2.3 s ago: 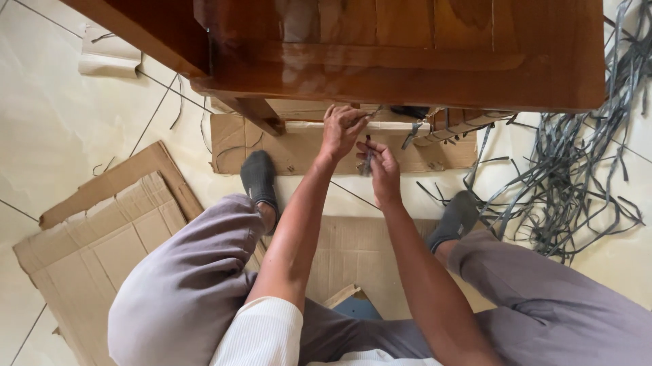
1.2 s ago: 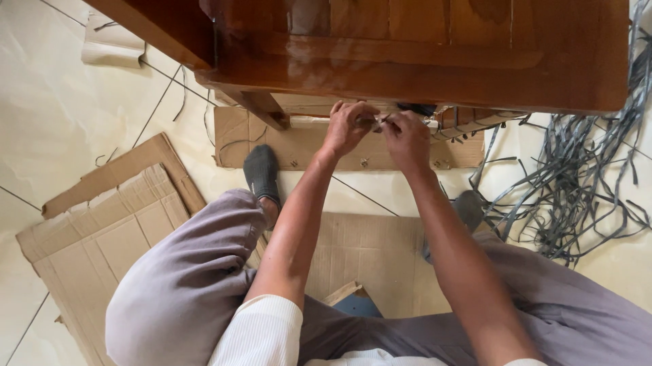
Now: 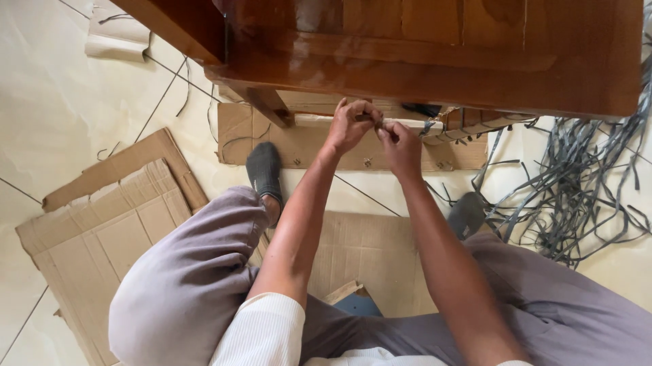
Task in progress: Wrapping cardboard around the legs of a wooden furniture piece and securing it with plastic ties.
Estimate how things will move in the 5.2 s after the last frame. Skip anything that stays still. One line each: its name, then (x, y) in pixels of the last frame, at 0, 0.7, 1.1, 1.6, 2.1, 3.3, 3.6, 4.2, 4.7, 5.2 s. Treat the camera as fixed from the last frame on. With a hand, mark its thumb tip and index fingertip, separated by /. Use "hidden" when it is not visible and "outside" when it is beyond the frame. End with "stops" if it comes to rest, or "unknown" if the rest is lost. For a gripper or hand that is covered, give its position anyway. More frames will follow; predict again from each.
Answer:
left hand: (378, 124)/(378, 118) (386, 121)/(381, 128) (377, 110)/(375, 115) (364, 103)/(365, 110) (365, 100)/(365, 110) (381, 120)/(381, 112) (380, 130)/(388, 120) (382, 128)/(383, 124) stops
right hand: (378, 131)/(381, 130) (390, 119)/(390, 124) (383, 125)/(384, 129) (379, 139)/(379, 141) (378, 144)/(376, 143) (384, 125)/(381, 130) (389, 127)/(390, 128) (386, 131)/(386, 133) (388, 128)/(390, 128) (387, 129)/(387, 125)

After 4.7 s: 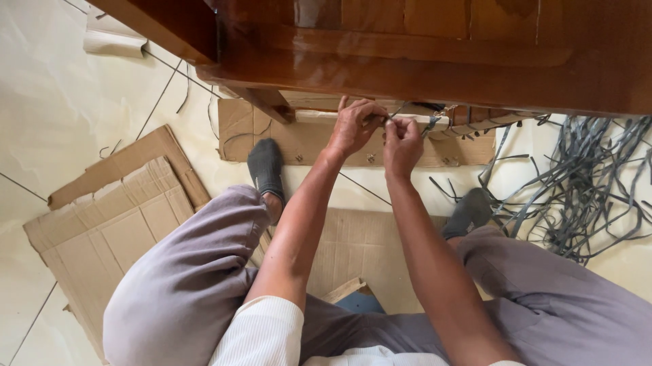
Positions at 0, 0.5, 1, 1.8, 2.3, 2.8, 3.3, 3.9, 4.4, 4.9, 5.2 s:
short dark plastic tie: (390, 116) (387, 117) (384, 117) (389, 115) (391, 114) (388, 116) (380, 127) (381, 129) (369, 155) stops
left hand: (382, 120)/(384, 117) (381, 121)/(382, 117) (380, 121)/(381, 117) (376, 117)/(380, 112) (380, 119)/(376, 116) (377, 122)/(374, 115) (375, 114)/(373, 111) (379, 117)/(376, 112) (385, 122)/(380, 107) (377, 161)/(375, 136) (382, 208)/(382, 197)
right hand: (388, 122)/(391, 122) (387, 123)/(387, 119) (384, 126)/(384, 124) (385, 126)/(382, 122) (382, 121)/(383, 120) (380, 121)/(378, 122) (384, 138)/(379, 138) (379, 143)/(377, 150) (355, 167)/(355, 175) (381, 173)/(379, 177) (394, 190)/(392, 192)

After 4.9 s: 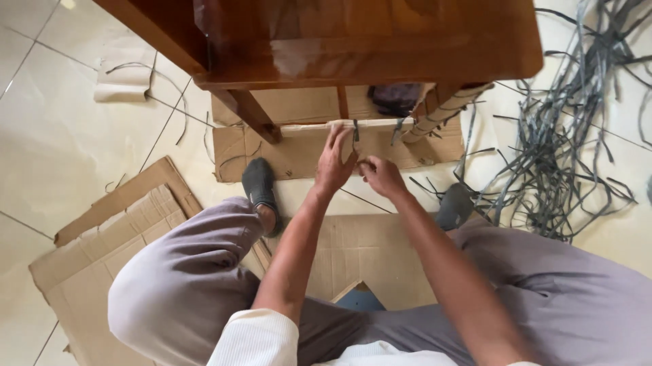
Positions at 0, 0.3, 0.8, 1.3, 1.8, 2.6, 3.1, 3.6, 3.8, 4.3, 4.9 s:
tangled bunch of dark plastic ties: (555, 142) (555, 142) (555, 142) (555, 142) (555, 142) (555, 142) (548, 204) (592, 191) (642, 190) (625, 202) (625, 202)
left hand: (357, 153)/(352, 130) (367, 196)/(366, 186) (399, 240)/(398, 231) (421, 248)/(425, 243) (417, 251)/(419, 243) (424, 261)/(429, 241) (424, 260)/(430, 241) (423, 261)/(430, 240) (419, 261)/(428, 240) (412, 234)/(414, 230) (412, 215)/(411, 213)
right hand: (362, 165)/(361, 170) (376, 180)/(375, 182) (411, 236)/(410, 239) (427, 245)/(424, 244) (464, 247)/(462, 242) (503, 235)/(519, 231) (512, 246)/(522, 248) (590, 228)/(586, 223) (629, 220)/(630, 205) (429, 231)/(426, 226) (431, 233)/(430, 229)

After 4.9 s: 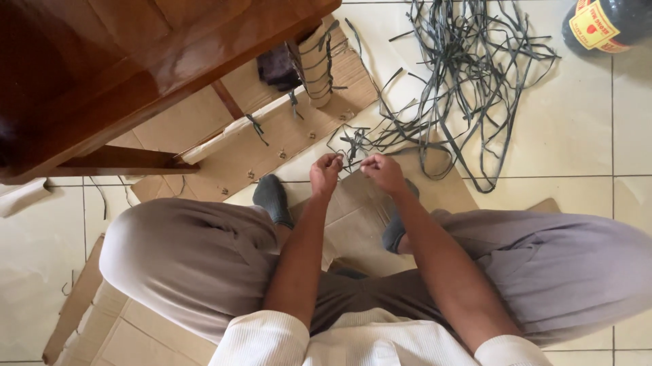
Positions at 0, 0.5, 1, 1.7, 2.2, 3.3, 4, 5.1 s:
varnished wooden chair: (148, 73) (148, 73) (148, 73) (148, 73) (148, 73) (148, 73) (148, 73) outside
short dark plastic tie: (351, 165) (362, 155) (372, 155) (376, 150) (363, 133) (237, 191) hidden hidden
left hand: (342, 159)/(342, 158) (337, 163)/(336, 151) (364, 162)/(363, 147) (370, 129)/(362, 118) (360, 128)/(352, 120) (218, 174)/(214, 173) (224, 148)/(206, 129) (236, 116)/(225, 110)
right hand: (362, 170)/(361, 166) (377, 159)/(378, 168) (380, 163)/(383, 170) (397, 135)/(389, 138) (357, 147)/(358, 142) (237, 187)/(243, 191) (321, 77)/(352, 66) outside

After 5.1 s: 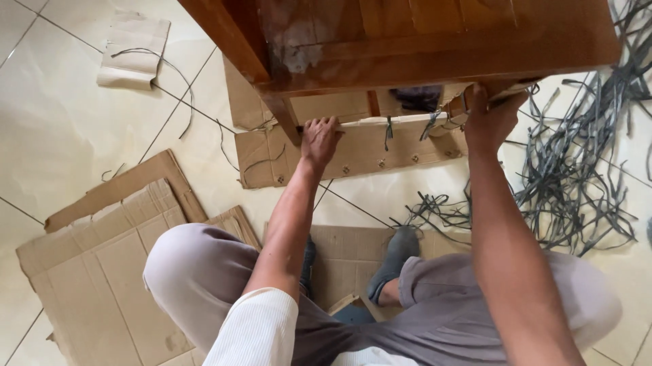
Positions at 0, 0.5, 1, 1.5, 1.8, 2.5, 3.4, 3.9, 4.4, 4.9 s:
varnished wooden chair: (402, 51) (375, 72) (369, 74) (331, 101) stops
short dark plastic tie: hidden hidden hidden (372, 188) (366, 191) (362, 195) (368, 164) (364, 162) (361, 161) (359, 168)
left hand: (341, 136)/(337, 127) (349, 157)/(343, 151) (351, 156)/(349, 146) (356, 162)/(355, 151) (357, 168)/(354, 162) (351, 159)/(349, 154) (325, 147)/(339, 133) (349, 155)/(344, 150) (353, 157)/(352, 159) (351, 155)/(351, 157)
right hand: (481, 87)/(515, 83) (482, 94)/(512, 86) (413, 168)/(413, 170) (373, 168)/(375, 171) (377, 166)/(376, 164) (363, 161)/(369, 168) (370, 159)/(369, 166) (373, 134)/(370, 143) (382, 146)/(369, 154) (363, 174)/(363, 163)

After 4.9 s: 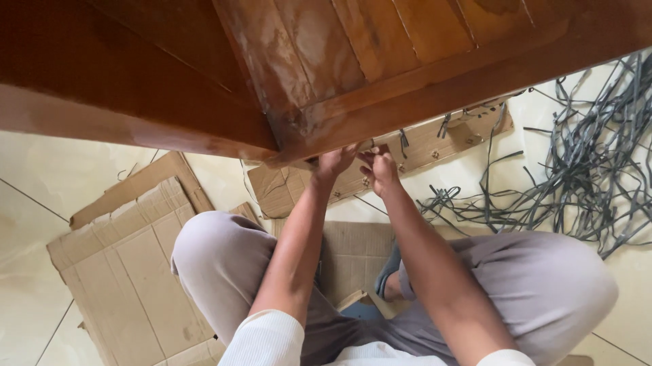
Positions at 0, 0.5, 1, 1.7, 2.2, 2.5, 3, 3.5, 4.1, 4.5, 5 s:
short dark plastic tie: (369, 148) (368, 152) (367, 152) (372, 144) (374, 145) (376, 149) (373, 139) (375, 134) (370, 139) (375, 142) (370, 138)
left hand: (361, 135)/(361, 137) (361, 137)/(360, 137) (361, 138)/(360, 138) (361, 133)/(360, 133) (371, 141)/(370, 135) (370, 139)/(370, 133) (369, 141)/(370, 135) (370, 141)/(369, 133) (366, 139)/(360, 137) (378, 144)/(372, 137) (377, 143)/(370, 137)
right hand: (373, 155)/(373, 143) (371, 155)/(372, 145) (369, 158)/(378, 141) (375, 150)/(374, 147) (379, 155)/(379, 154) (374, 152)/(378, 151) (373, 142)/(375, 140) (375, 138)/(378, 137) (372, 145)/(371, 143) (379, 142)/(375, 142) (379, 140)/(376, 143)

